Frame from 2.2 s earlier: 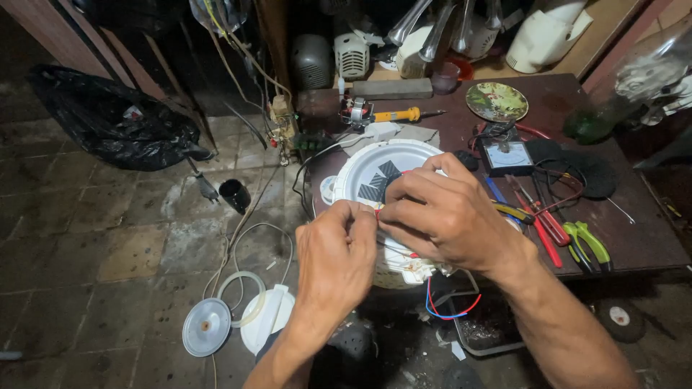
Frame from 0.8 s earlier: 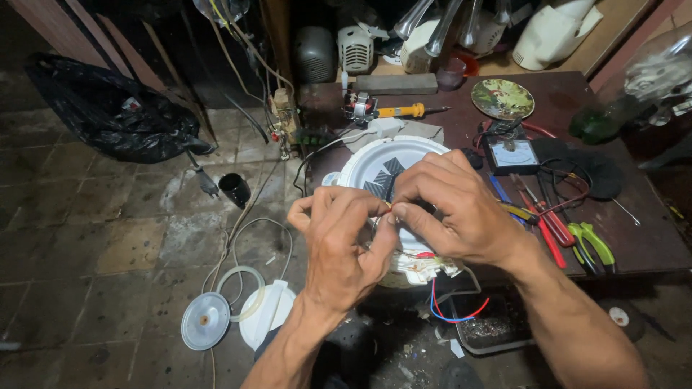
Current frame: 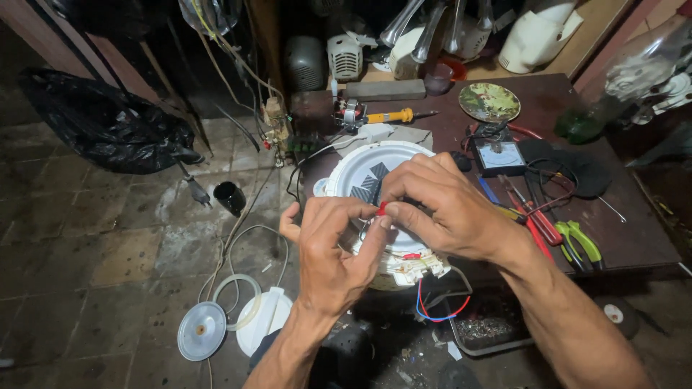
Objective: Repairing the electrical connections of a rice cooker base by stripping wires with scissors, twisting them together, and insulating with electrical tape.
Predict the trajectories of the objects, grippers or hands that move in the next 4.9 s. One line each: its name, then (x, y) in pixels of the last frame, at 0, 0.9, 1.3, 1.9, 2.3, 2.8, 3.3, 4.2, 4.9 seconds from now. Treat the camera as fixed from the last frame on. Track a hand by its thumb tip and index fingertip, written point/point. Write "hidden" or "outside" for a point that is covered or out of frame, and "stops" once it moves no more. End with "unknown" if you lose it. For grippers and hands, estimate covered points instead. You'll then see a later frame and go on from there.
thin wire with red insulated joint: (382, 209) (371, 208) (370, 207) (372, 220) (367, 222) stops
left hand: (386, 221)/(376, 221) (368, 222)/(359, 200) (366, 222)/(352, 209) (363, 228)/(365, 212) (349, 227)/(333, 225) (347, 219)/(328, 223) (356, 228)/(336, 236) (352, 225)/(341, 257) (353, 238)/(353, 242)
right hand: (389, 207)/(389, 208) (383, 206)/(375, 202) (374, 225)/(372, 215) (377, 222)/(384, 218) (371, 224)/(381, 213) (369, 218)/(376, 216) (373, 220)/(374, 212) (373, 220)/(372, 219) (379, 215)/(374, 211)

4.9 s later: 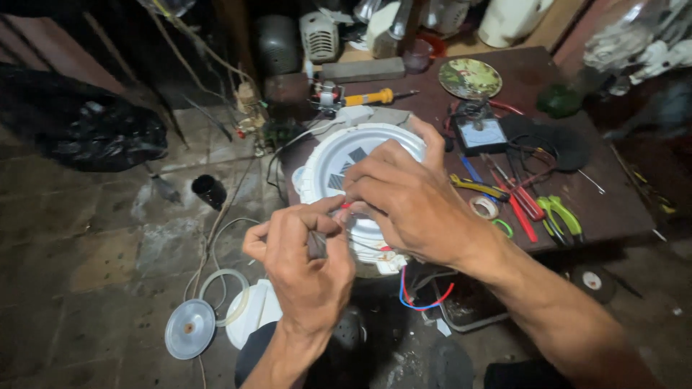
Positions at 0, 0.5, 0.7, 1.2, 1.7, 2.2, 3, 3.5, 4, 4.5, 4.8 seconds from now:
yellow lighter: hidden hidden hidden (480, 199) (395, 221) (388, 223) (403, 227) (400, 221) (398, 208) (395, 217) (509, 158)
thin wire with red insulated joint: (345, 205) (353, 207) (354, 208) (361, 209) (367, 214) (370, 214) (369, 212) (360, 213) stops
left hand: (331, 230)/(330, 234) (347, 215)/(330, 222) (351, 223)/(337, 215) (343, 223)/(352, 221) (353, 231)/(357, 228) (360, 232)/(362, 228) (357, 230)/(357, 227) (354, 225)/(353, 226) (346, 223)/(348, 227) (349, 223)/(349, 228) (302, 228)/(303, 201)
right hand: (358, 203)/(352, 199) (466, 230)/(466, 224) (473, 240)/(460, 216) (484, 178)/(484, 159) (403, 229)/(393, 221) (396, 221)/(390, 221) (401, 219)/(387, 209) (359, 216)/(358, 175) (359, 227)/(363, 165) (358, 219)/(358, 201) (471, 160)/(474, 122)

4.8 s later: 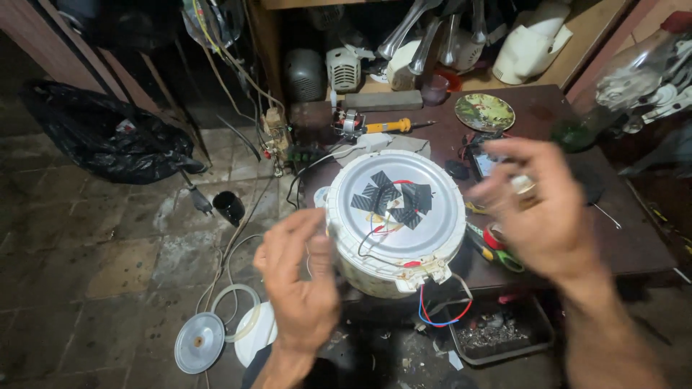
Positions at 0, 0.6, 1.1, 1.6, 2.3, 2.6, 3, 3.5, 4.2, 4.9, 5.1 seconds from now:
yellow lighter: (522, 187) hidden hidden (475, 261) stops
thin wire with red insulated joint: (377, 229) (383, 228) (391, 223) (392, 218) (380, 226) (380, 226) (380, 226) (380, 226) (372, 220) (384, 230) (385, 229)
left hand: (329, 241)/(329, 217) (370, 259)/(361, 241) (376, 234)/(379, 230) (375, 224)/(375, 228) (382, 251)/(368, 236) (339, 254)/(350, 246) (336, 232)/(339, 226) (350, 229)/(350, 225) (331, 242)/(329, 236) (373, 249)/(377, 233) (364, 251)/(378, 235)
right hand: (486, 187)/(489, 153) (476, 259)/(472, 238) (481, 265)/(474, 251) (467, 288)/(445, 266) (470, 275)/(462, 261) (429, 316)/(433, 288) (444, 297)/(447, 291) (430, 293)/(432, 283) (378, 243)/(384, 235) (409, 235)/(411, 236) (429, 233)/(420, 228)

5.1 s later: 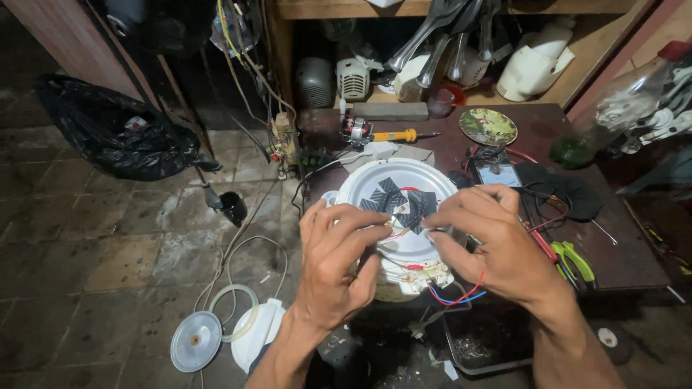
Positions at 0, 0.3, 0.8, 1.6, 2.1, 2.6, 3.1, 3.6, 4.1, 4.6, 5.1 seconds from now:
green-handled scissors: (516, 255) (516, 255) (516, 255) (501, 260) (512, 251) (545, 273) (539, 275) (464, 275) (455, 268) (453, 268) (449, 267)
thin wire with red insulated joint: (394, 231) (380, 225) (374, 224) hidden hidden hidden hidden hidden (386, 233) stops
left hand: (373, 251)/(388, 236) (378, 245)/(379, 236) (382, 243)/(381, 238) (410, 251)/(407, 248) (401, 253)/(400, 252) (359, 254)/(397, 251) (404, 248)/(402, 248) (414, 241)/(408, 236) (410, 232)/(404, 238) stops
right hand: (434, 238)/(427, 232) (479, 275)/(470, 258) (511, 226)/(503, 218) (522, 273)/(519, 265) (521, 261)/(524, 253) (566, 291)/(570, 280) (542, 296)/(551, 271) (486, 313)/(481, 285) (473, 306)/(467, 280) (474, 308)/(470, 282) (474, 307)/(463, 279)

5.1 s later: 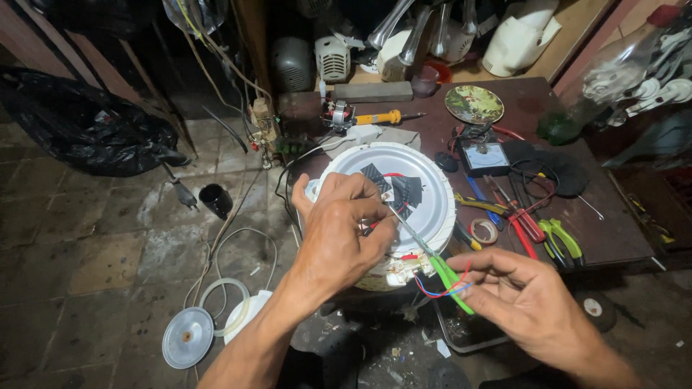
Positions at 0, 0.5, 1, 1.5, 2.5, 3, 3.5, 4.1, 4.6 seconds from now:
green-handled scissors: (435, 259) (437, 261) (443, 259) (430, 255) (438, 227) (441, 237) (440, 244) (433, 245) (434, 242)
left hand: (391, 220)/(388, 230) (388, 219)/(388, 227) (387, 212)/(381, 234) (381, 211)/(380, 226) stops
right hand: (463, 296)/(451, 267) (455, 297)/(448, 266) (475, 291)/(461, 266) (453, 291)/(446, 264) (462, 255)/(454, 229) (465, 272)/(461, 239) (466, 277)/(456, 253) (456, 279)/(446, 252) (458, 267)/(450, 240)

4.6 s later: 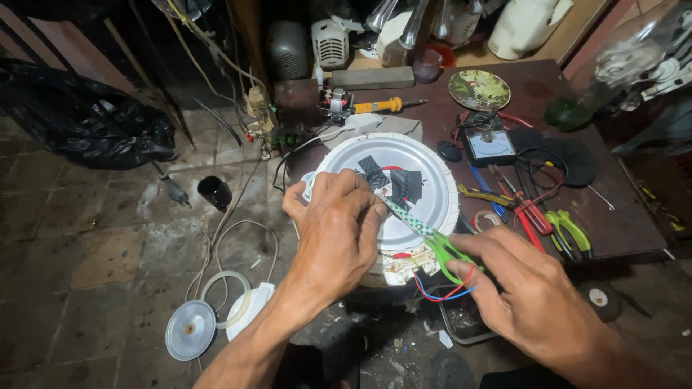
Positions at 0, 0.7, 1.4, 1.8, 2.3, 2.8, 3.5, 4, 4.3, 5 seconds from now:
green-handled scissors: (435, 240) (480, 216) hidden hidden hidden hidden (484, 226) stops
left hand: (377, 207)/(378, 226) (382, 210)/(382, 223) (378, 217)/(376, 215) (376, 218)/(372, 224) (378, 218)/(371, 225) (378, 226)/(376, 224) (377, 218)/(379, 196) (350, 208)/(350, 205) (362, 220)/(361, 224) (299, 195)/(310, 174)
right hand: (460, 268)/(452, 239) (490, 240)/(491, 232) (387, 208)/(393, 202) (394, 203)/(394, 201) (394, 208)/(414, 204) (383, 220)/(398, 206) (491, 268)/(477, 268) (410, 191)/(403, 181) (477, 170)/(463, 163) (545, 209)/(513, 203)

